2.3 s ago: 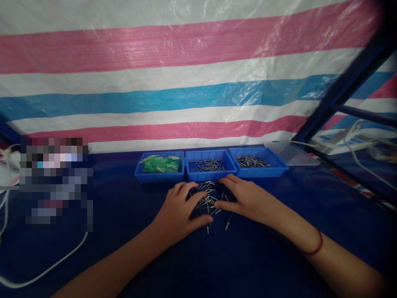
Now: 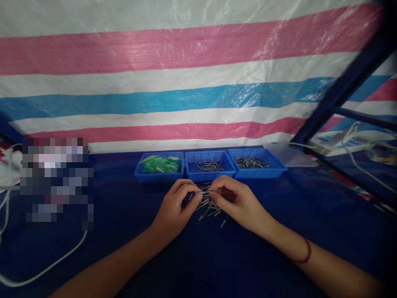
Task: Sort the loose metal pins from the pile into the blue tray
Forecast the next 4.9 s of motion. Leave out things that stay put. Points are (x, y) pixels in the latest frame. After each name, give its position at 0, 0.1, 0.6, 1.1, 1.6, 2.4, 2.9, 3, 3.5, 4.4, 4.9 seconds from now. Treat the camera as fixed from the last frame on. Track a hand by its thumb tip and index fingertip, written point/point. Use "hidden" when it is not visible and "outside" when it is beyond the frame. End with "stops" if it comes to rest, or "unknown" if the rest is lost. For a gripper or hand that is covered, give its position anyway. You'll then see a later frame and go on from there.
metal pin: hidden hidden hidden hidden (208, 199) (205, 193) (203, 197) (205, 193) (237, 160) hidden hidden
left hand: (199, 196)/(202, 194) (199, 195)/(201, 193) (211, 216)/(213, 210) (208, 212)/(211, 210) (206, 205)/(209, 208) (203, 199)/(204, 200) (199, 198)/(201, 199) (200, 199)/(201, 195) (205, 218)/(201, 212) (205, 212)/(203, 196) (204, 214)/(205, 202)
right hand: (211, 194)/(210, 195) (211, 196)/(208, 196) (247, 160)/(246, 155) (226, 221)/(227, 229) (213, 204)/(211, 203) (211, 195)/(209, 194) (209, 202)/(204, 204) (214, 193)/(209, 195) (239, 165)/(237, 163) (213, 207)/(213, 208) (212, 206)/(212, 209)

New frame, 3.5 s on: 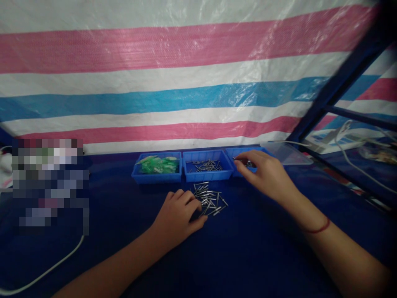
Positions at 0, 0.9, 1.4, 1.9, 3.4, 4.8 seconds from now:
metal pin: hidden hidden hidden (200, 195) (261, 144) hidden
left hand: (204, 218)/(200, 213) (204, 212)/(202, 196) (203, 215)/(204, 202) (200, 197)/(200, 197) (195, 201)/(191, 199) (204, 200)/(205, 194)
right hand: (237, 164)/(235, 162) (212, 207)/(212, 208) (211, 207)/(211, 209) (207, 200)/(206, 205) (262, 149)/(259, 146) (211, 193)/(209, 195)

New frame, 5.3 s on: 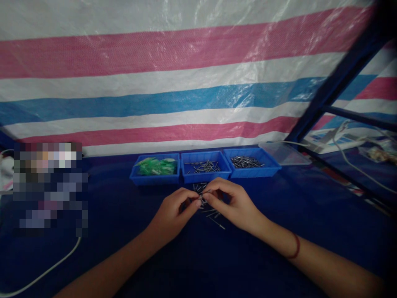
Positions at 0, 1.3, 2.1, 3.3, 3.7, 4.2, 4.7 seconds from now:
left hand: (200, 202)/(201, 203) (197, 200)/(196, 202) (198, 211)/(201, 205) (196, 200)/(197, 200) (199, 202)/(202, 205) (199, 202)/(200, 203) (195, 199)/(195, 198)
right hand: (206, 196)/(204, 196) (206, 201)/(203, 202) (242, 162)/(241, 163) (206, 200)/(203, 202) (206, 200)/(205, 199) stops

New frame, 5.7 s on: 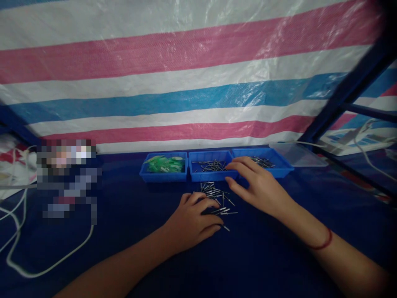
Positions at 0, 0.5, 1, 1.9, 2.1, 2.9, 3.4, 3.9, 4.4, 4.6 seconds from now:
left hand: (221, 229)/(223, 225) (204, 200)/(207, 200) (204, 198)/(204, 199) (203, 195)/(205, 194) (203, 195)/(204, 193) (207, 212)/(211, 210) (202, 198)/(205, 199) (201, 197)/(205, 197) (208, 202)/(210, 204) (209, 202)/(211, 203)
right hand: (230, 178)/(225, 170) (210, 204)/(212, 211) (207, 206)/(205, 211) (210, 200)/(208, 200) (213, 196)/(212, 197) (249, 159)/(246, 156) (212, 205)/(208, 201) (212, 194)/(211, 197) stops

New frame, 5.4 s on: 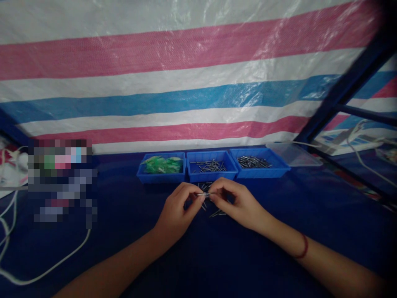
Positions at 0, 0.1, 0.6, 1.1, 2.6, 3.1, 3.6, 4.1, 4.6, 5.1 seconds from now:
metal pin: hidden hidden hidden hidden (206, 195) (205, 196) (203, 195) (243, 151) hidden hidden
left hand: (203, 198)/(203, 198) (203, 199)/(204, 197) (203, 208)/(207, 201) (200, 207)/(190, 205) (204, 198)/(206, 204) (206, 201)/(209, 204) (203, 198)/(203, 198) (199, 199)/(196, 187) (197, 198)/(197, 199) (188, 201)/(198, 197)
right hand: (211, 198)/(210, 199) (211, 198)/(209, 200) (257, 153)/(258, 149) (220, 195)/(217, 196) (209, 198)/(207, 198) (210, 196)/(208, 196) (211, 196)/(208, 194) (248, 160)/(246, 159) (220, 188)/(217, 184) (207, 211)/(201, 205)

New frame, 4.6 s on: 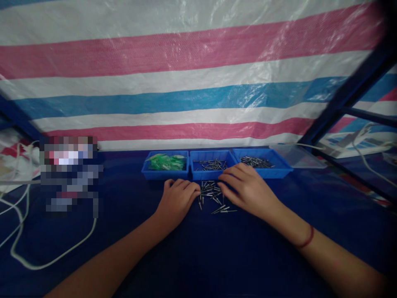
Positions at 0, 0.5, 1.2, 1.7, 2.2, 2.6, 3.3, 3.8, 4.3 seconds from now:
metal pin: hidden hidden (207, 189) (207, 189) (206, 189) (207, 189) (240, 161) hidden hidden
left hand: (200, 193)/(199, 194) (191, 195)/(201, 193) (203, 195)/(211, 187) (206, 193)/(204, 185) (204, 191)/(205, 192) (204, 192)/(206, 191) (205, 197)/(206, 187) (203, 202)/(204, 198) (201, 196)/(202, 200)
right hand: (222, 184)/(219, 181) (209, 205)/(203, 200) (211, 194)/(207, 194) (211, 191)/(209, 196) (210, 194)/(208, 199) (212, 193)/(210, 196) (242, 165)/(239, 164) (247, 160)/(245, 158) (210, 202)/(206, 200)

